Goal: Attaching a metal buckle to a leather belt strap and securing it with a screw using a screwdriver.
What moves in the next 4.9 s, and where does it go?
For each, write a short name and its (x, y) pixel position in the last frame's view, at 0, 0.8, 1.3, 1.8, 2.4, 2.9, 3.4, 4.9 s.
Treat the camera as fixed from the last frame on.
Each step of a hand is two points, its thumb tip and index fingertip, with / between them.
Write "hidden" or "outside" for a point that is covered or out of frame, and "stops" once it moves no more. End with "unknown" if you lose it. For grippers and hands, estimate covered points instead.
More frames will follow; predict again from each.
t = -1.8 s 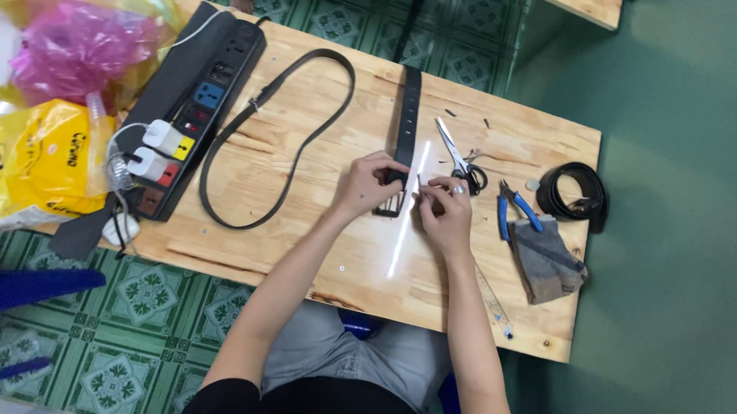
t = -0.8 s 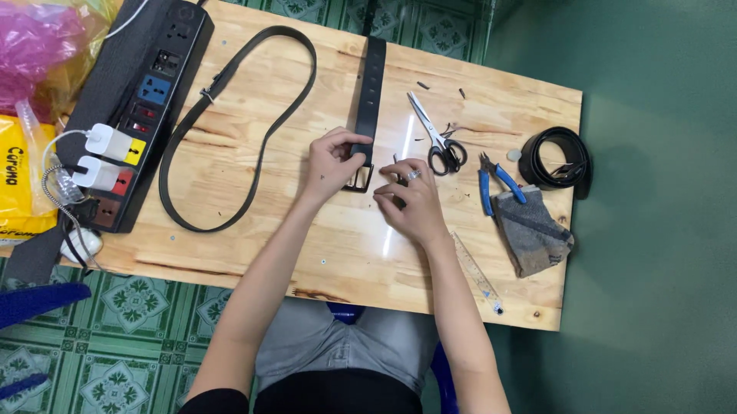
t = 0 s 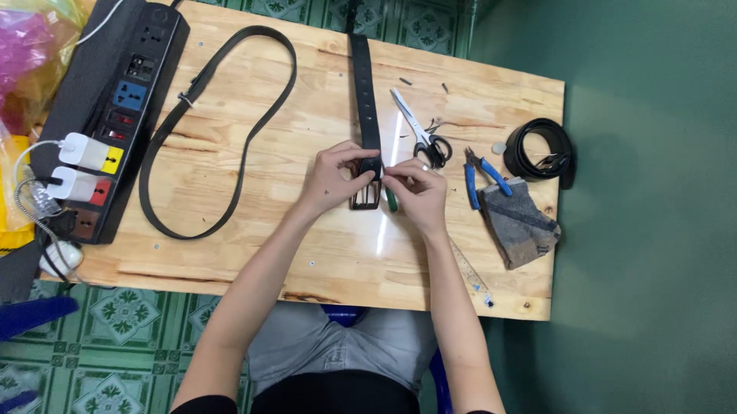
black leather belt with rectangular metal buckle: (368, 121) (372, 122) (373, 123) (374, 123) (374, 123) (373, 124) (354, 114) (356, 115)
small green-handled screwdriver: (389, 194) (389, 194) (389, 194) (389, 194) (389, 194) (389, 194) (384, 177) (385, 168)
left hand: (372, 173)/(379, 149) (375, 177)/(384, 155) (376, 181)/(386, 160) (376, 179)/(384, 157) (375, 181)/(386, 161) (377, 175)/(385, 162) (350, 149)/(360, 142) (359, 160)/(362, 150)

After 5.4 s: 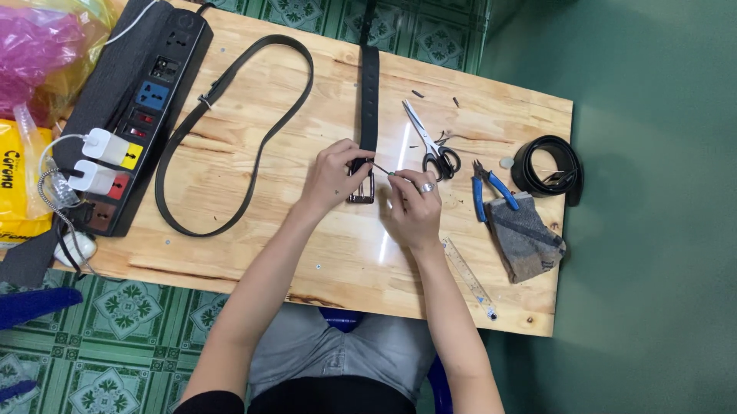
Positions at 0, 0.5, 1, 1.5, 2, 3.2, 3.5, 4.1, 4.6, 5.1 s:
black leather belt with rectangular metal buckle: (368, 122) (384, 131) stops
small green-handled screwdriver: (390, 174) (407, 186) stops
left hand: (367, 166)/(373, 158) (389, 185)/(397, 177) stops
right hand: (391, 179)/(385, 179) (405, 183)/(411, 178) (401, 183)/(405, 180) (404, 184)/(411, 178) (405, 186)/(407, 180) (406, 181)/(409, 171) (408, 185)/(411, 172) (403, 182)/(410, 176) (405, 185)/(407, 176) (407, 182)/(414, 172)

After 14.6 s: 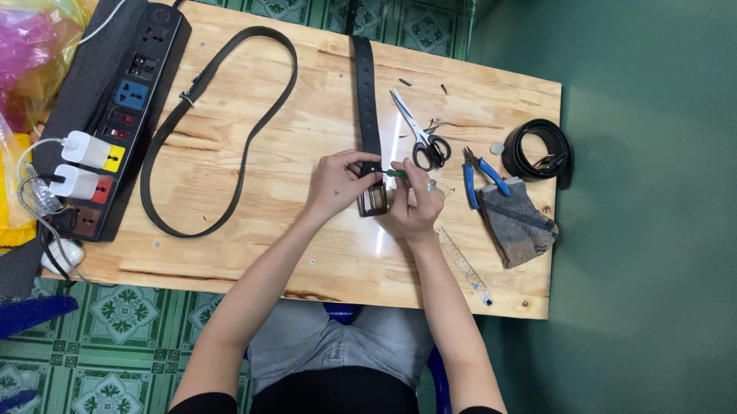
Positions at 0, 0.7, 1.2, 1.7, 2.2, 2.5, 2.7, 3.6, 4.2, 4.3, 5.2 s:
black leather belt with rectangular metal buckle: (370, 124) (364, 121) (360, 118) (364, 123) (352, 209) (325, 255) (307, 268) (293, 235) (310, 212) (308, 189) (320, 112)
small green-handled screwdriver: (396, 173) (423, 163) (385, 159) (389, 161) stops
left hand: (376, 176)/(379, 155) (369, 160)/(371, 147) (356, 149)/(344, 121) (368, 165)/(363, 150) (360, 290)/(349, 281) (349, 375)/(369, 342) (337, 399)/(358, 365) (339, 365)/(335, 337) (341, 310)/(351, 277) (346, 272)/(357, 246) (314, 124)/(340, 125)
right hand: (399, 173)/(402, 159) (434, 164)/(435, 160) (385, 172)/(380, 174) (355, 187)/(378, 156) (347, 303)/(352, 295) (337, 389)/(334, 379) (333, 383)/(338, 384) (331, 367)/(334, 327) (331, 324)/(345, 318) (328, 285)/(341, 256) (332, 177)/(334, 170)

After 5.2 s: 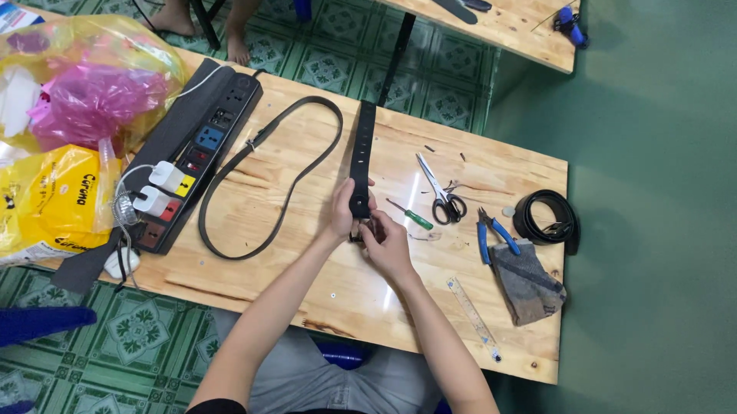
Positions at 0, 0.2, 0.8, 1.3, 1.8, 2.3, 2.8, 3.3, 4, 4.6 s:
black leather belt with rectangular metal buckle: (359, 170) (361, 170) (358, 164) (363, 162) (363, 162) (377, 159) (385, 158) stops
left hand: (353, 180)/(374, 182) (352, 178)/(375, 185) (349, 178)/(368, 182) (363, 182)/(372, 182) (363, 181)/(370, 176) (381, 198)/(380, 177) (386, 206)/(385, 197) (386, 203)/(386, 192) stops
right hand: (363, 226)/(364, 219) (364, 225)/(366, 217) (370, 220)/(369, 214) (377, 213)/(375, 209) (364, 222)/(370, 216) (378, 218)/(384, 205) (386, 213)/(390, 195) (393, 216)/(389, 197) (393, 210)/(391, 200) (392, 210)/(390, 205)

